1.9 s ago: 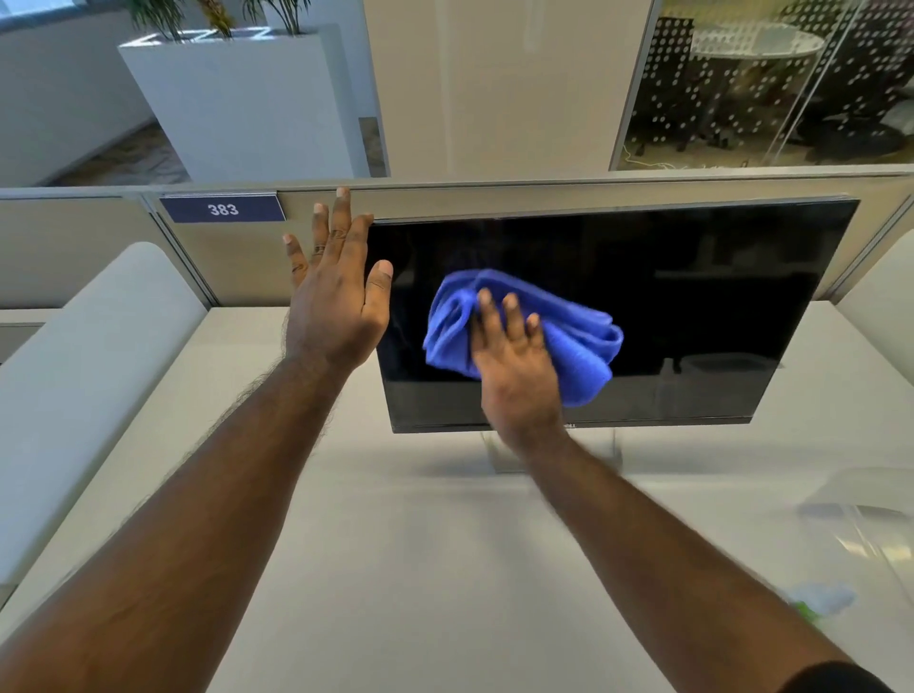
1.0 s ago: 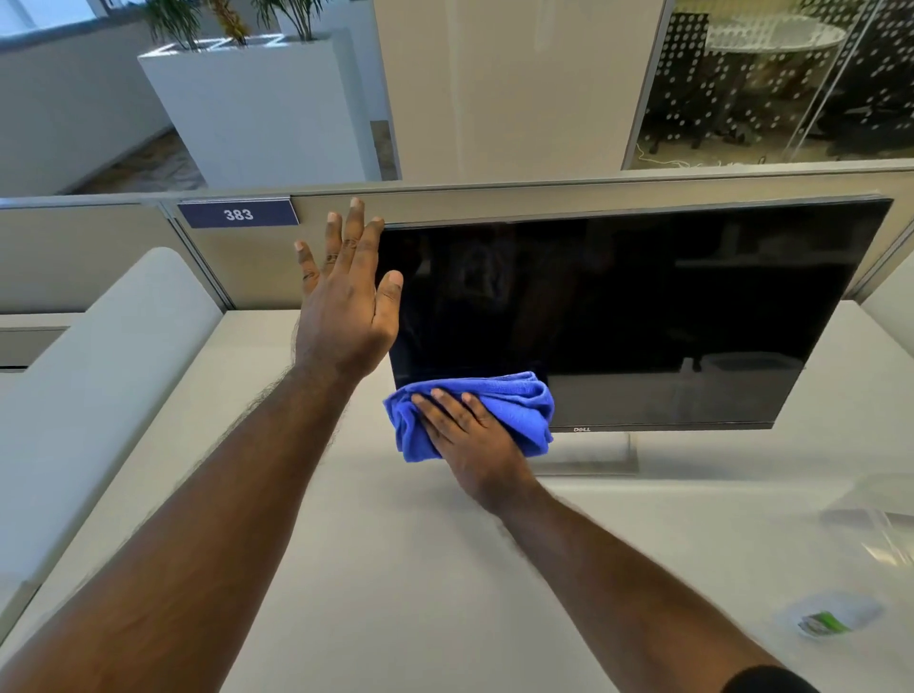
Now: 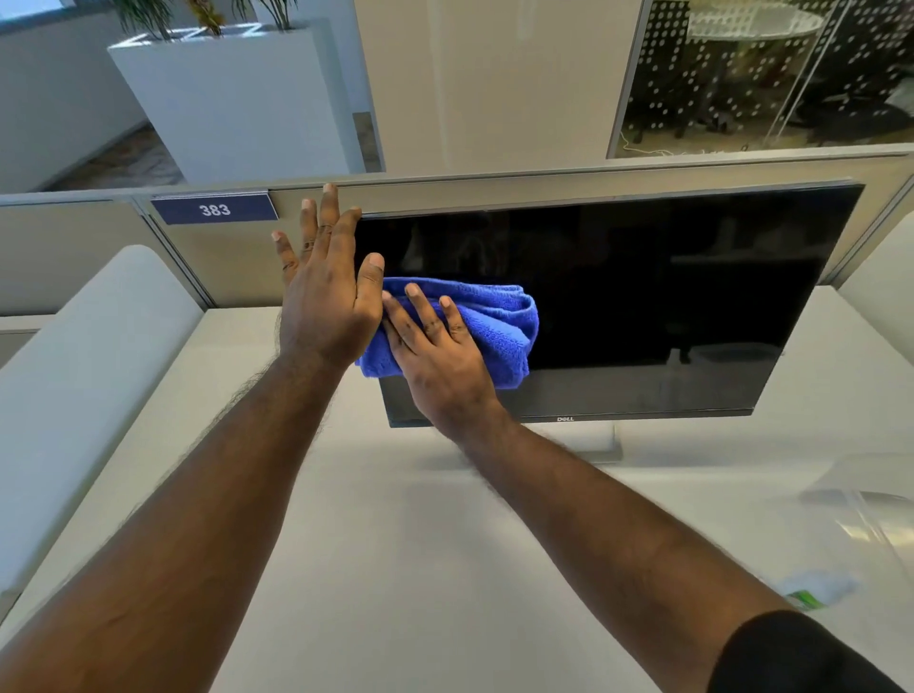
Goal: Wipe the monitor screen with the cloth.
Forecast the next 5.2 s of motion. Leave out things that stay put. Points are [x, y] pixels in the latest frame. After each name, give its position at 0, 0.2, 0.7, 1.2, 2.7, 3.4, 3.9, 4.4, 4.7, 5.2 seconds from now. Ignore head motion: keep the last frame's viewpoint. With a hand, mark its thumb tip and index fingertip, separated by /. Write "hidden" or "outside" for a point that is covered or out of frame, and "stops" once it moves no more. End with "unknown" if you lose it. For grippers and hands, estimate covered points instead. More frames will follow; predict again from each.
blue microfiber cloth: [454, 330] [462, 389] [450, 323] [646, 260] [785, 301] [637, 421] [624, 442] [659, 298] [730, 397] [610, 255]
left hand: [368, 257]/[352, 208] [367, 257]/[351, 209] [366, 254]/[353, 207] [382, 263]/[351, 200] [525, 266]/[516, 192] [486, 262]/[477, 192] [402, 269]/[385, 199] [383, 273]/[361, 204] stops
right hand: [410, 343]/[388, 305] [432, 415]/[409, 381] [399, 338]/[380, 302] [629, 283]/[662, 215] [800, 314]/[817, 263] [619, 423]/[650, 386] [599, 445]/[631, 403] [651, 315]/[683, 267] [705, 417]/[719, 370] [580, 277]/[598, 209]

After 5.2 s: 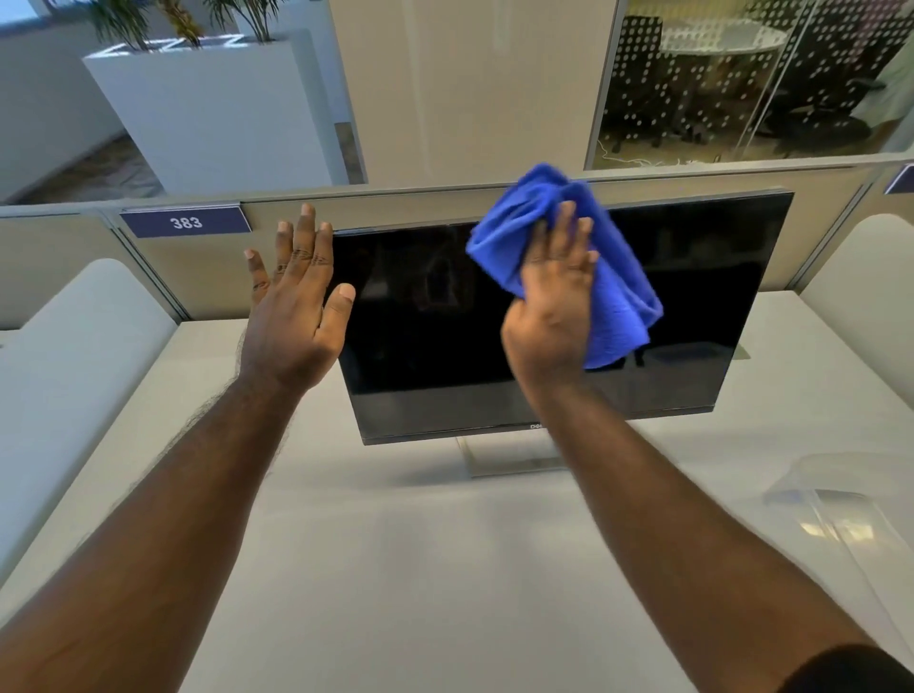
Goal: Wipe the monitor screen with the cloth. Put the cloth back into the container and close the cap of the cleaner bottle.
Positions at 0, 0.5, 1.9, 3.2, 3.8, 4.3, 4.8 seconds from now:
blue microfiber cloth: [567, 266] [418, 406] outside outside outside outside outside
small white spray bottle with green label: [774, 589] [774, 589] [774, 589] [774, 589] [774, 589] [773, 592] [861, 610]
small clear bottle cap: [739, 632] [739, 632] [739, 632] [739, 632] [739, 632] [739, 632] [769, 571]
left hand: [341, 286]/[322, 222] [332, 293]/[316, 229] [836, 497]/[835, 476] [898, 532]/[891, 526] [840, 441]/[828, 444] [752, 660]/[730, 604] [778, 574]/[768, 555]
right hand: [539, 288]/[554, 222] [402, 436]/[374, 399] outside/[900, 592] outside outside [772, 602]/[772, 569] [854, 623]/[861, 607]

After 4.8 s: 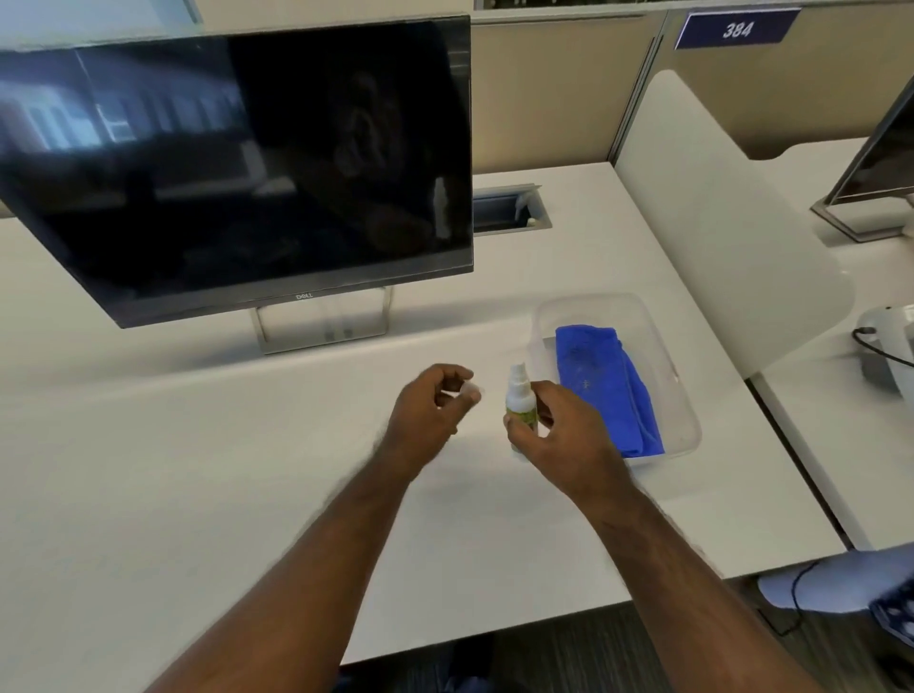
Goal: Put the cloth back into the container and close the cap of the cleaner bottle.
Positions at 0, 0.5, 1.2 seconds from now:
small white spray bottle with green label: [521, 407] [503, 414] [578, 346]
small clear bottle cap: [470, 390] [473, 371] [563, 293]
left hand: [474, 391]/[471, 379] [472, 372]/[478, 353] [516, 372]/[508, 325]
right hand: [506, 415]/[520, 404] [488, 423]/[500, 395] [559, 343]/[570, 332]

